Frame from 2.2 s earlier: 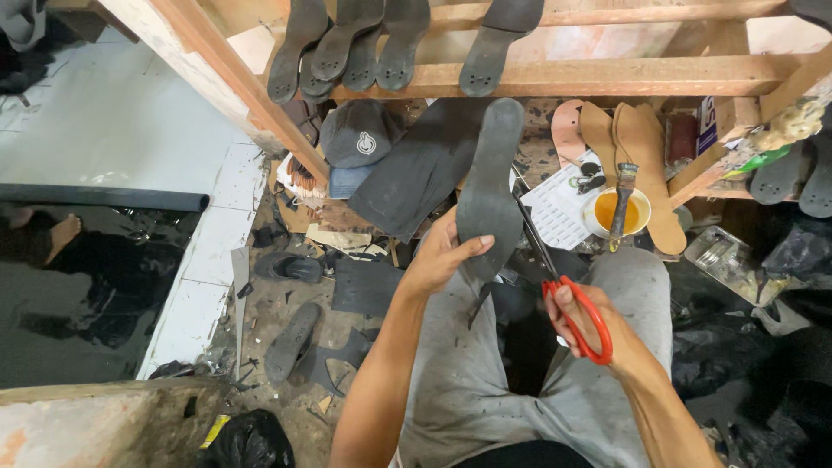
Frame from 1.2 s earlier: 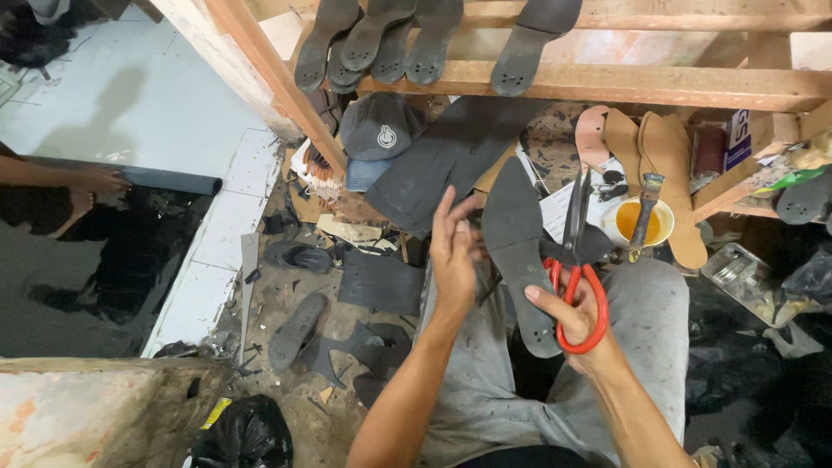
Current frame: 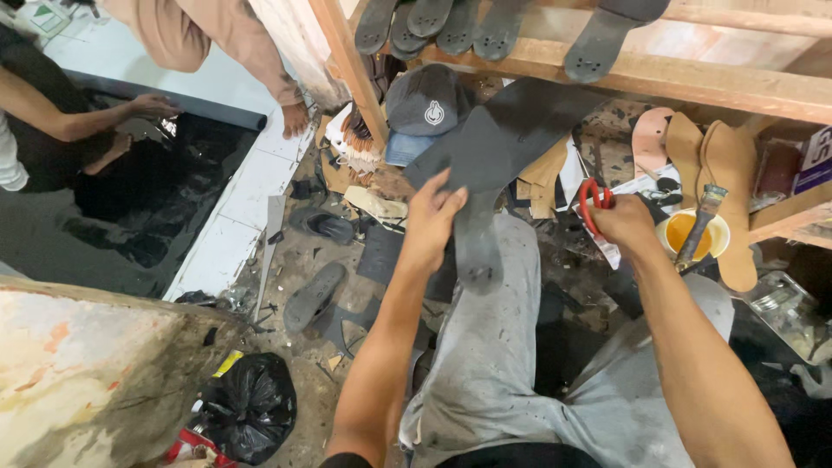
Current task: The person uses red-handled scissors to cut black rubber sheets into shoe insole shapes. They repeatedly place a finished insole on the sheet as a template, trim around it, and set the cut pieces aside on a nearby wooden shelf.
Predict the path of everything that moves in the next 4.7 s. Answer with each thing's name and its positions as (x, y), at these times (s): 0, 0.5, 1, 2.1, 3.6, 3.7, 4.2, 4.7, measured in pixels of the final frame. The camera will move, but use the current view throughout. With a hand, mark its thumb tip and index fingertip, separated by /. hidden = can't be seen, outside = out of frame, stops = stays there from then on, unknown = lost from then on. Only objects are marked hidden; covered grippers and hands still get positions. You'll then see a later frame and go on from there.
red-handled scissors: (594, 198) (582, 190) (576, 194) (589, 191) stops
black pointed insole: (478, 195) (633, 6) stops
black pointed insole: (501, 26) (501, 26) outside (577, 198) (518, 165) stops
left hand: (463, 192)/(453, 170) outside outside (528, 201)/(516, 186) (541, 169)/(523, 154) (539, 174)/(520, 157) (509, 164)/(508, 145) (436, 312)/(439, 302)
right hand: (583, 211)/(591, 218) (578, 204)/(591, 193) (591, 191)/(601, 181) (596, 210)/(617, 185) (638, 211)/(643, 190) (630, 227)/(639, 205) (645, 274)/(657, 261) (642, 316)/(660, 305)

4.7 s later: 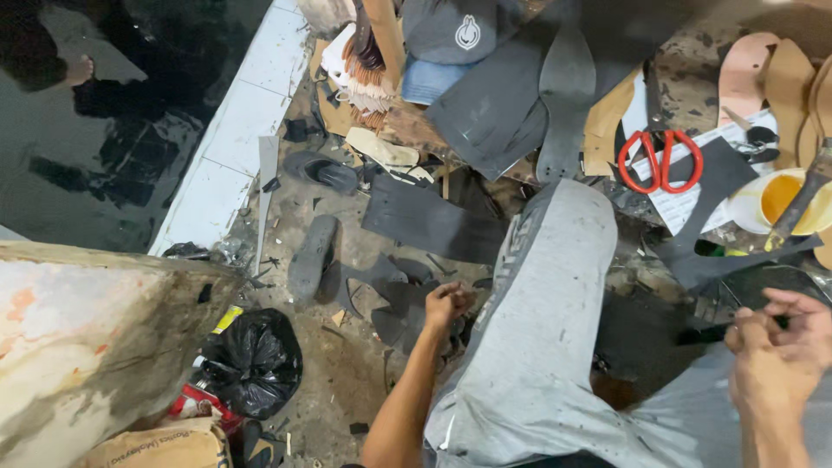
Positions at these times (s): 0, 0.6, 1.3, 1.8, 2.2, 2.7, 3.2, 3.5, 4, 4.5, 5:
long black rubber sheet: (433, 221) (422, 216) (396, 202) (437, 204) (389, 191) (472, 158) outside outside outside (809, 242) (821, 251)
left hand: (463, 284)/(465, 273) (420, 206)/(418, 211) (397, 216)/(397, 219) (420, 209)/(436, 203) (308, 216)/(317, 209) (470, 304)/(517, 230) outside (653, 208)/(665, 179) (634, 216)/(630, 197) (674, 220)/(598, 155) (803, 206)/(797, 202)
right hand: (746, 313)/(777, 301) (706, 322)/(718, 322) (630, 313)/(629, 298) (558, 283)/(570, 278) (618, 265)/(631, 260) (587, 350)/(593, 311) outside outside outside outside outside

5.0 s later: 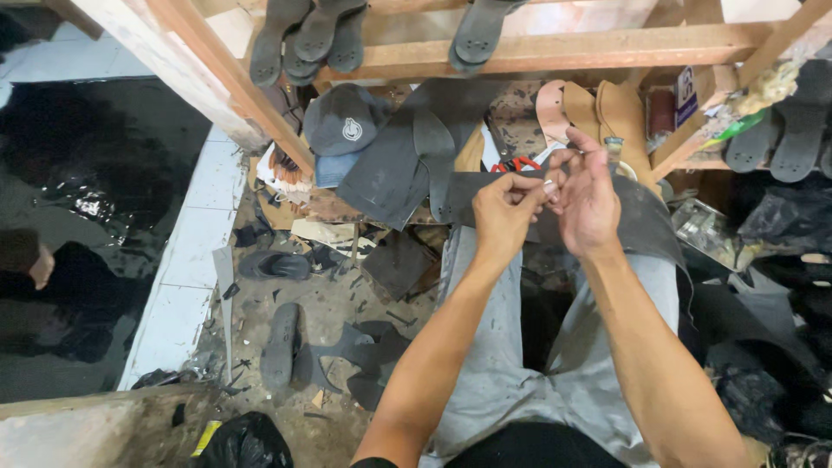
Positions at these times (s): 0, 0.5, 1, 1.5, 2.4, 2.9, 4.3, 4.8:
black pointed insole: (435, 159) (435, 159) (435, 159) (435, 159) (435, 159) (427, 155) (509, 231) (528, 227)
long black rubber sheet: (572, 214) (572, 214) (572, 187) (542, 253) (563, 203) (569, 201) (577, 242) (563, 240)
left hand: (544, 188)/(543, 186) (485, 194)/(488, 194) (422, 258)/(420, 251) (422, 226)/(449, 230) (422, 189)/(415, 188) (445, 184)/(423, 172) (428, 244)/(419, 229) (418, 262)/(422, 250)
right hand: (606, 153)/(569, 136) (558, 238)/(574, 181) (625, 228)/(602, 186) (552, 300)/(532, 263) (514, 158)/(514, 129) (545, 240)/(524, 198) (505, 235)/(494, 241) (520, 228)/(510, 229)

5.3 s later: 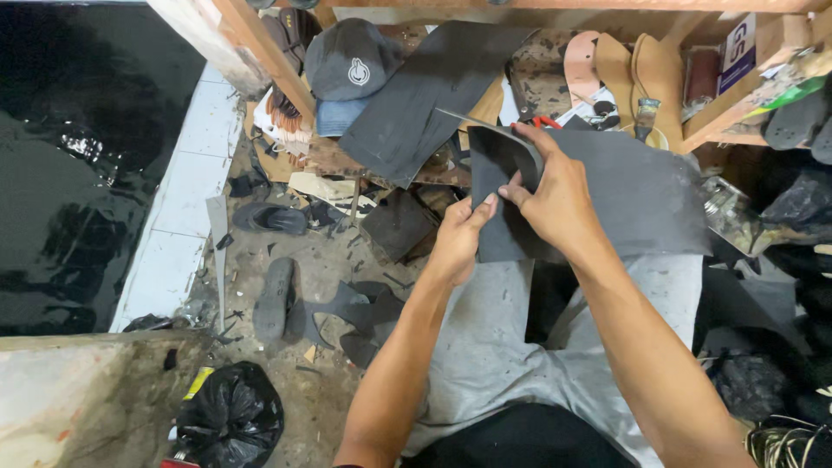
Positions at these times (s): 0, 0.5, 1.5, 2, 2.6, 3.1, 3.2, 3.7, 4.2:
black pointed insole: (510, 159) (622, 210) (568, 200) (512, 241) (511, 247) (509, 246) (510, 246) (503, 245) (458, 267)
long black rubber sheet: (595, 195) (560, 190) (583, 177) (576, 180) (575, 184) (576, 183) (576, 183) (577, 185) (566, 195)
left hand: (492, 201)/(501, 206) (461, 188)/(480, 187) (480, 177)/(503, 186) (469, 177)/(493, 187) (468, 185)/(492, 192) (466, 184)/(492, 190) (469, 185)/(494, 189) (502, 218)/(501, 206) (458, 237)/(461, 231)
right hand: (504, 191)/(515, 130) (607, 249)/(613, 187) (584, 209)/(555, 194) (509, 261)/(508, 247) (507, 273)/(507, 259) (504, 272)/(504, 259) (504, 272)/(504, 258) (539, 239)/(534, 242) (550, 234)/(561, 266)

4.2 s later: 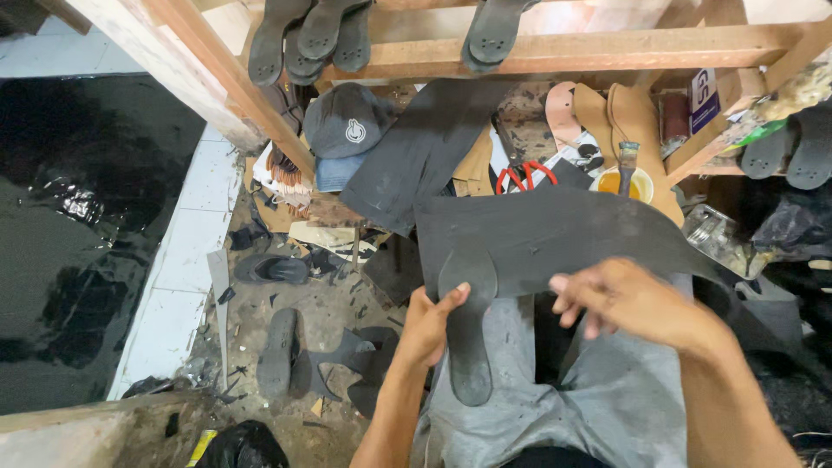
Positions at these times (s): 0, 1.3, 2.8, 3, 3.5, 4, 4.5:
red-handled scissors: (521, 170) (584, 160) (590, 213) (570, 231) (599, 273) (561, 376) (571, 359)
black pointed insole: (468, 319) (477, 322) (492, 316) (492, 316) (493, 308) (528, 282) (538, 286)
long black rubber sheet: (566, 243) (577, 260) (589, 257) (589, 257) (581, 254) (612, 217) (634, 221)
forked black rubber offcut: (571, 177) (633, 122) (436, 163) (293, 232) hidden hidden hidden
left hand: (466, 290)/(468, 283) (479, 293)/(491, 282) (406, 207)/(405, 209) (288, 273)/(262, 275) (495, 272)/(482, 257) (522, 239)/(521, 221) (532, 239)/(528, 226)
right hand: (555, 285)/(569, 314) (612, 176)/(590, 139) (573, 247)/(602, 217) (574, 264)/(591, 232) (585, 313)/(596, 301) (582, 373)/(538, 401) (584, 358)/(553, 388)

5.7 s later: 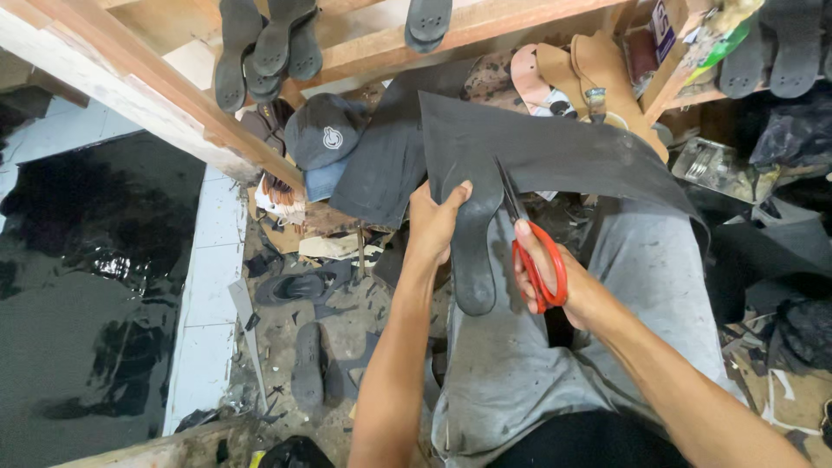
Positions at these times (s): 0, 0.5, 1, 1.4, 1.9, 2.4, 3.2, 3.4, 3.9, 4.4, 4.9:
red-handled scissors: (524, 230) (522, 245) (523, 215) (492, 209) (481, 192) (511, 192) (524, 226) (509, 216) (495, 204) (491, 206) (486, 213)
black pointed insole: (473, 227) (455, 211) (456, 205) (443, 222) (442, 224) (432, 205) (394, 208) (394, 176) (393, 161) (391, 152) (384, 154)
long black rubber sheet: (553, 153) (542, 152) (546, 146) (518, 157) (521, 162) (536, 152) (547, 187) (559, 193) (560, 185) (559, 186) (552, 184)
left hand: (468, 186)/(466, 171) (452, 171)/(446, 161) (449, 169)/(447, 160) (443, 183)/(442, 173) (442, 189)/(439, 176) (441, 187)/(439, 168) (426, 207)/(419, 193) (425, 183)/(425, 172) (422, 176)/(423, 162) (414, 172)/(412, 155) (402, 165)/(401, 151)
right hand: (526, 221)/(523, 272) (536, 214)/(512, 286) (531, 191)/(518, 260) (504, 185)/(490, 243) (483, 180)/(480, 227) (512, 177)/(528, 227) (525, 225)/(536, 261) (511, 213)/(509, 243) (493, 203)/(491, 228) (491, 204)/(506, 233) (487, 207)/(493, 242)

